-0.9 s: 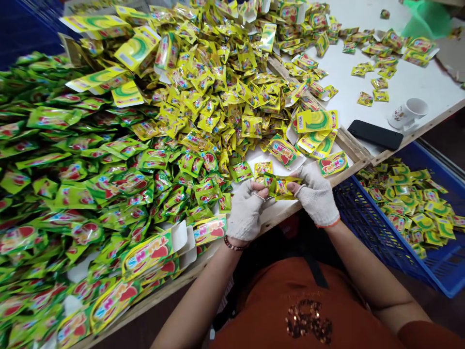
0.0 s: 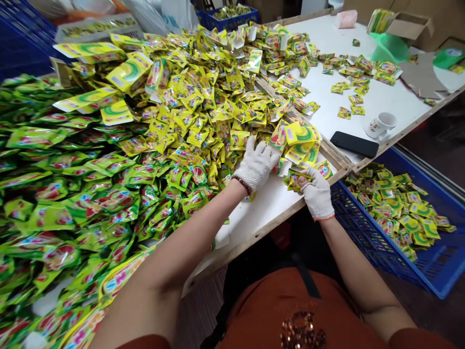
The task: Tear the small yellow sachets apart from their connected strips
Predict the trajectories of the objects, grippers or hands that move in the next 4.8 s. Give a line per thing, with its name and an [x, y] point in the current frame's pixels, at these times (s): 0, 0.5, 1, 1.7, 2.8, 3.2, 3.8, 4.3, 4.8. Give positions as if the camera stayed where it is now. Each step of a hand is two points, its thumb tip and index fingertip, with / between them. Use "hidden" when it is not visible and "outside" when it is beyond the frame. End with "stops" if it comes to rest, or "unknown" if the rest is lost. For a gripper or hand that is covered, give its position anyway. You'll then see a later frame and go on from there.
small watermelon-print carton: [278, 139] [263, 201] [265, 210] [263, 213] [239, 227] stops
small watermelon-print carton: [323, 171] [323, 171] [323, 171] [323, 171] [323, 171] [323, 171] [323, 171] [313, 174] [270, 199]
bunch of small yellow sachets: [299, 179] [287, 192] [286, 205] [276, 209] hidden hidden hidden hidden hidden
bunch of small yellow sachets: hidden hidden hidden hidden [258, 190] [257, 194] [264, 190] [339, 169] [302, 187]
left hand: [269, 166]/[277, 159] [265, 208]/[262, 196] [268, 216]/[267, 203] [265, 219]/[264, 201] [236, 184]/[235, 186] [250, 189]/[248, 194] [262, 192]/[253, 189] [298, 177]/[299, 172] [278, 198]/[278, 187]
right hand: [298, 175]/[299, 175] [284, 188]/[286, 188] [281, 200]/[285, 205] [279, 208]/[272, 211] [260, 189]/[259, 189] [262, 192]/[263, 192] [266, 191]/[274, 195] [333, 166]/[339, 160] [300, 189]/[299, 181]

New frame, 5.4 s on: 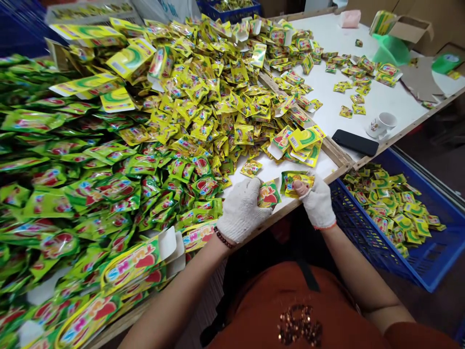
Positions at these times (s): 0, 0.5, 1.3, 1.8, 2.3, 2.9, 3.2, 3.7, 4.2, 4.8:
small watermelon-print carton: [267, 196] [269, 201] [239, 218] [223, 220] [223, 220] [223, 220] [223, 220] [223, 220] [223, 220] hidden
small watermelon-print carton: [282, 142] [282, 142] [282, 142] [282, 142] [282, 142] [281, 141] [281, 148] [282, 164] [271, 184] [275, 185]
bunch of small yellow sachets: [296, 183] [286, 193] hidden hidden hidden hidden hidden hidden hidden hidden
bunch of small yellow sachets: hidden hidden hidden [253, 170] [255, 193] [290, 179] [301, 170] [304, 167] [288, 185] hidden
left hand: [267, 201]/[259, 189] [270, 206]/[264, 193] [240, 228]/[236, 211] [205, 188]/[203, 188] [250, 188]/[247, 192] [275, 150]/[274, 144] [276, 155]/[272, 153] [276, 175]/[281, 160] [267, 193]/[268, 176] [271, 195]/[270, 179]
right hand: [294, 179]/[296, 177] [286, 193]/[287, 195] [251, 209]/[255, 217] [252, 176]/[256, 170] [264, 191]/[267, 189] [291, 175]/[288, 172] [301, 166]/[298, 165] [306, 161]/[305, 158] [289, 178]/[286, 178] [283, 183]/[282, 185]

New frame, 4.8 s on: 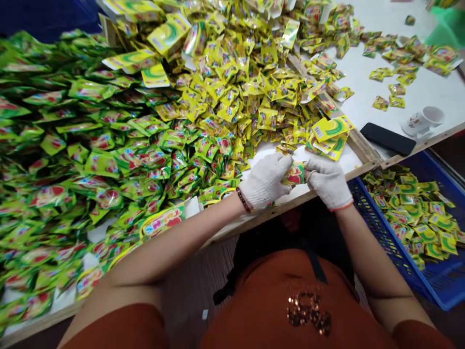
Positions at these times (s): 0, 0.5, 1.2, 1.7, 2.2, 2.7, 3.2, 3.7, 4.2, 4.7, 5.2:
small watermelon-print carton: [294, 174] [247, 195] [230, 200] stops
small watermelon-print carton: [331, 128] [331, 128] [331, 128] [331, 128] [331, 128] [331, 128] [342, 131] [312, 153] [293, 176] [296, 180] [300, 184]
bunch of small yellow sachets: hidden hidden [290, 157] [283, 176] [301, 178] [319, 168] [347, 164] [332, 165] [320, 175] [314, 179] hidden
left hand: [288, 184]/[289, 167] [253, 206]/[246, 192] [206, 151]/[199, 154] [284, 172]/[272, 182] [305, 181]/[301, 180] [321, 168]/[317, 159] [334, 142]/[337, 122] [323, 170]/[319, 141] [288, 183]/[297, 164] [287, 186]/[300, 165] [295, 187]/[305, 162]
right hand: [303, 173]/[301, 175] [275, 182]/[272, 186] [285, 155]/[289, 156] [289, 176]/[289, 178] [308, 172]/[307, 176] [318, 166]/[313, 160] [348, 157]/[348, 159] [339, 158]/[332, 156] [318, 169]/[321, 169] [313, 177]/[306, 175] [297, 191]/[292, 193]

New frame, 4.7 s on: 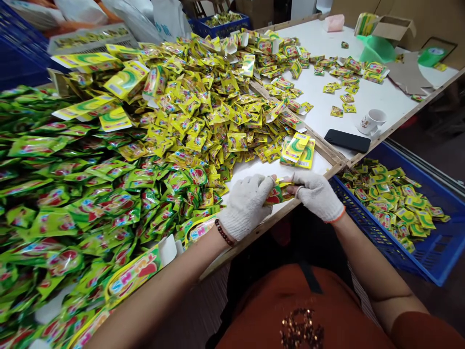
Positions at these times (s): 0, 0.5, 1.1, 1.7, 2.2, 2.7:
small watermelon-print carton: [272, 193] [274, 197] [239, 190] [232, 191] [240, 191] [235, 199]
left hand: [265, 201]/[274, 178] [273, 200]/[277, 175] [232, 186]/[245, 164] [236, 183]/[234, 174] [241, 187]/[239, 174] [263, 210]/[243, 181]
right hand: [286, 188]/[279, 187] [270, 205]/[268, 208] [264, 214]/[269, 187] [263, 209]/[252, 197] [266, 206]/[253, 193] [268, 214]/[256, 178]

